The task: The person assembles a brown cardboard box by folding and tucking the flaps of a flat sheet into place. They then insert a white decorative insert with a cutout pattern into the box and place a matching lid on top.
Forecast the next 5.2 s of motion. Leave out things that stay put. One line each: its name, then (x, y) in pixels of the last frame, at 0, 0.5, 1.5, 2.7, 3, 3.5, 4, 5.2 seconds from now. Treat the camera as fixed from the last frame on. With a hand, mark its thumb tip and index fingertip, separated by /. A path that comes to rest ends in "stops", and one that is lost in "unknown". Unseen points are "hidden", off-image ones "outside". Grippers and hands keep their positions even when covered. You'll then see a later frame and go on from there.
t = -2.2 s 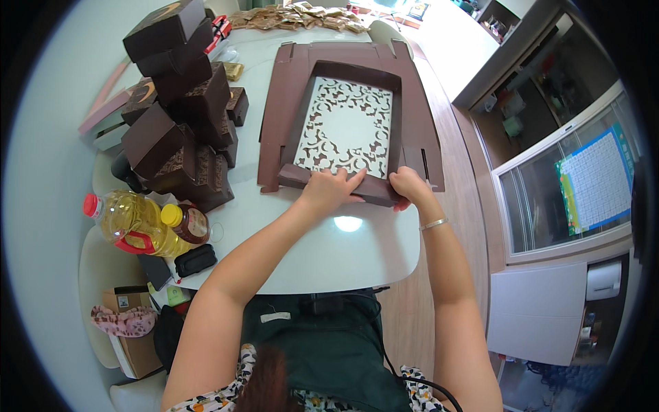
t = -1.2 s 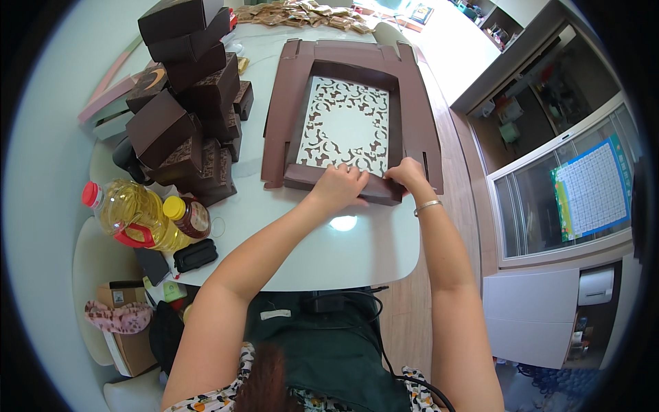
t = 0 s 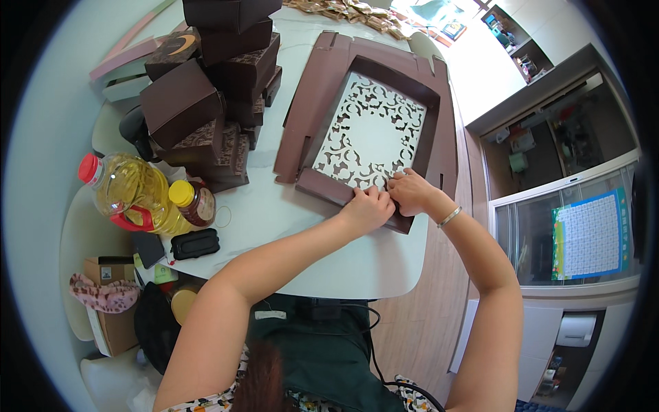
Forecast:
left hand: (375, 210)/(381, 201) (379, 209)/(380, 204) (384, 206)/(383, 202) (383, 206)/(385, 200) (382, 206)/(384, 200) (378, 215)/(379, 194) (375, 216)/(376, 190) (348, 209)/(337, 185)
right hand: (403, 202)/(399, 201) (403, 202)/(402, 200) (405, 195)/(401, 183) (416, 178)/(424, 177) (414, 174)/(423, 175) (403, 201)/(407, 191) (394, 216)/(401, 199) (363, 182)/(364, 190)

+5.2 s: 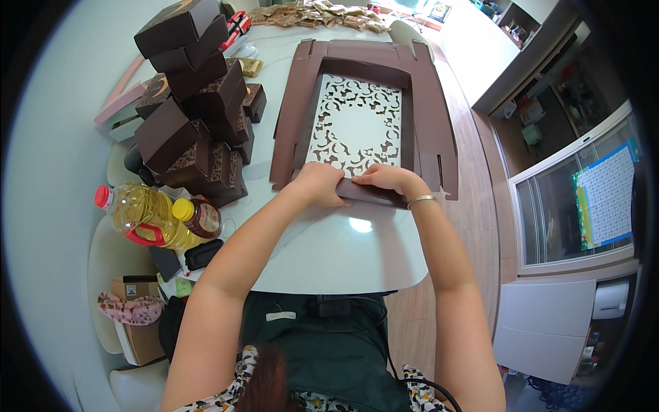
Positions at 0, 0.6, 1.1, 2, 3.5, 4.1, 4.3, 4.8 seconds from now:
brown box lid with ornate cutout panel: (357, 127) (357, 127) (354, 126) (369, 139) (377, 145) (380, 152) (381, 153) (385, 154)
left hand: (346, 206)/(333, 186) (348, 205)/(338, 181) (347, 199)/(348, 180) (351, 212)/(355, 190) (324, 196)/(316, 176) (317, 181)/(305, 158) (310, 178)/(305, 159) (305, 177)/(304, 159)
right hand: (357, 178)/(361, 186) (353, 177)/(356, 185) (356, 191)/(364, 183) (368, 221)/(372, 208) (320, 174)/(315, 175) (313, 175)/(312, 177) (312, 173)/(308, 180) (308, 177)/(316, 177)

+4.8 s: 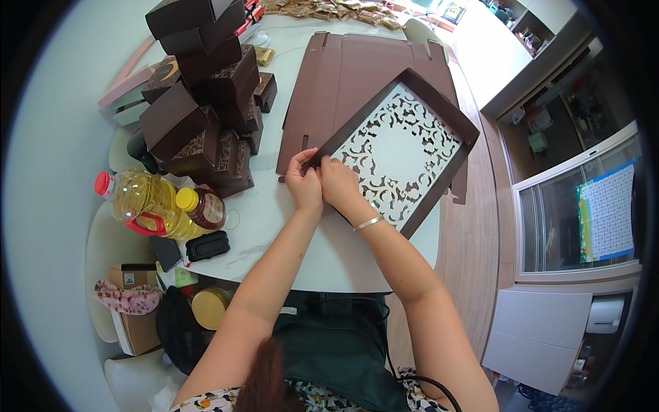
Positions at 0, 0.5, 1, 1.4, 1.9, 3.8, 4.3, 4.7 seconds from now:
brown box lid with ornate cutout panel: (396, 151) (395, 155) (396, 163) (391, 161) (393, 164) (388, 189) (373, 167) (368, 174)
left hand: (314, 169)/(314, 151) (311, 146)/(318, 132) (336, 194)/(315, 164) (334, 192)/(310, 161) (334, 200)/(310, 166) (305, 199)/(297, 157) (321, 100)/(325, 83) (349, 133)/(351, 116)
right hand: (317, 169)/(324, 170) (348, 192)/(344, 204) (332, 174)/(325, 182) (334, 184)/(332, 196) (333, 196)/(338, 205) (466, 168)/(475, 169) (456, 200)/(459, 199) (448, 217)/(457, 213)

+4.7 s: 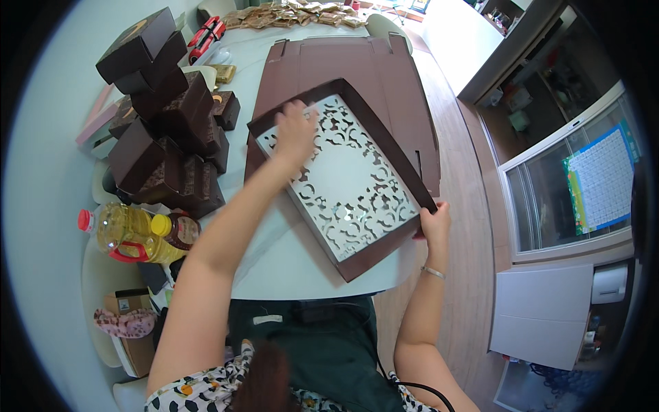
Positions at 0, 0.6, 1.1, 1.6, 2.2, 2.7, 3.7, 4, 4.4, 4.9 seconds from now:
brown box lid with ornate cutout panel: (341, 176) (338, 174) (336, 175) (331, 177) (330, 182) (321, 183) hidden hidden (96, 49) (120, 66)
left hand: (313, 139)/(314, 121) (344, 271)/(347, 266) (332, 273)/(335, 270) (311, 277)/(315, 270) (314, 273)/(316, 270) (291, 271)/(295, 268) outside unknown
right hand: (427, 210)/(436, 204) (366, 240)/(370, 239) (345, 257)/(346, 255) (348, 269)/(349, 262) (366, 268)/(367, 266) (364, 269)/(366, 270) unknown

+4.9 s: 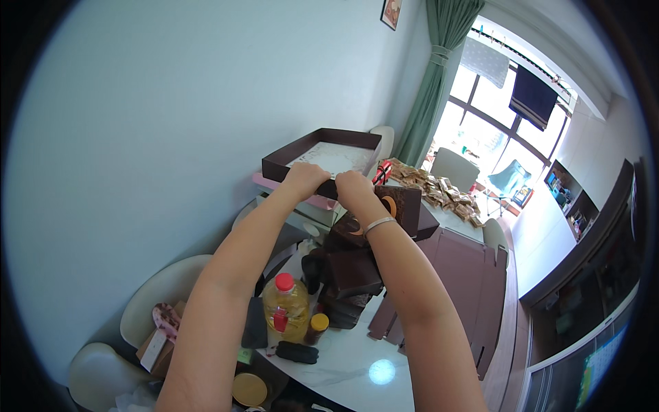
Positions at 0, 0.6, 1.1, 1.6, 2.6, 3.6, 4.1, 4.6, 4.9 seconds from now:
brown box lid with ornate cutout panel: (324, 158) (305, 169) (325, 172) stops
small brown box with gold crescent: (397, 208) (397, 208) (381, 355) (387, 359) (355, 249) stops
flat brown cardboard sheet with white back: (463, 286) (463, 286) (463, 286) (463, 286) (454, 297) (454, 309) (455, 320) (463, 326) (447, 327)
left hand: (317, 184)/(319, 183) (339, 202)/(343, 181) (370, 375)/(368, 338) (376, 373)/(384, 344) (388, 334)/(385, 310) (377, 340)/(367, 317) (398, 379)/(415, 343) (432, 384)/(453, 364) (467, 363)/(461, 333)
right hand: (342, 198)/(340, 188) (345, 177)/(345, 170) (386, 357)/(401, 336) (389, 375)/(399, 344) (476, 371)/(483, 369) (487, 368)/(481, 367) (497, 384)/(493, 378) (493, 382)/(488, 367) (453, 344)/(442, 336)

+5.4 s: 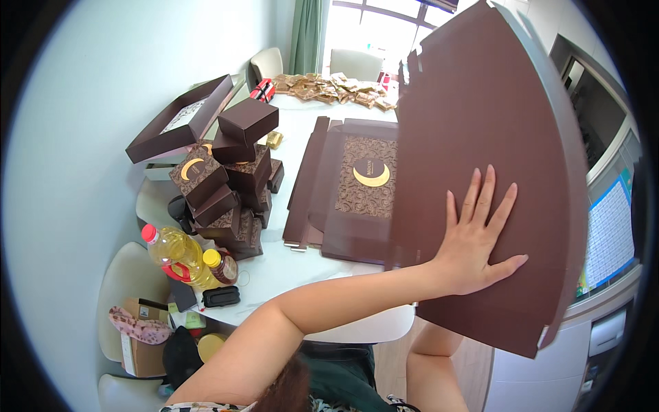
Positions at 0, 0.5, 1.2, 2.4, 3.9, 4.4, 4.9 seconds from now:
flat brown cardboard sheet with white back: (484, 185) (400, 226) (386, 247) (386, 233) (383, 264) (389, 257) (369, 262)
left hand: (517, 261)/(507, 187) (394, 238)/(403, 227) (324, 295)/(333, 282) (322, 267)/(326, 268) (387, 342)/(381, 350) (394, 345)/(391, 347) (375, 333)/(380, 335)
right hand: (472, 210)/(479, 178) (377, 237)/(383, 205) (346, 287)/(348, 262) (475, 272)/(479, 267) (469, 211)/(471, 205) (490, 218)/(491, 212) (458, 216)/(459, 211)

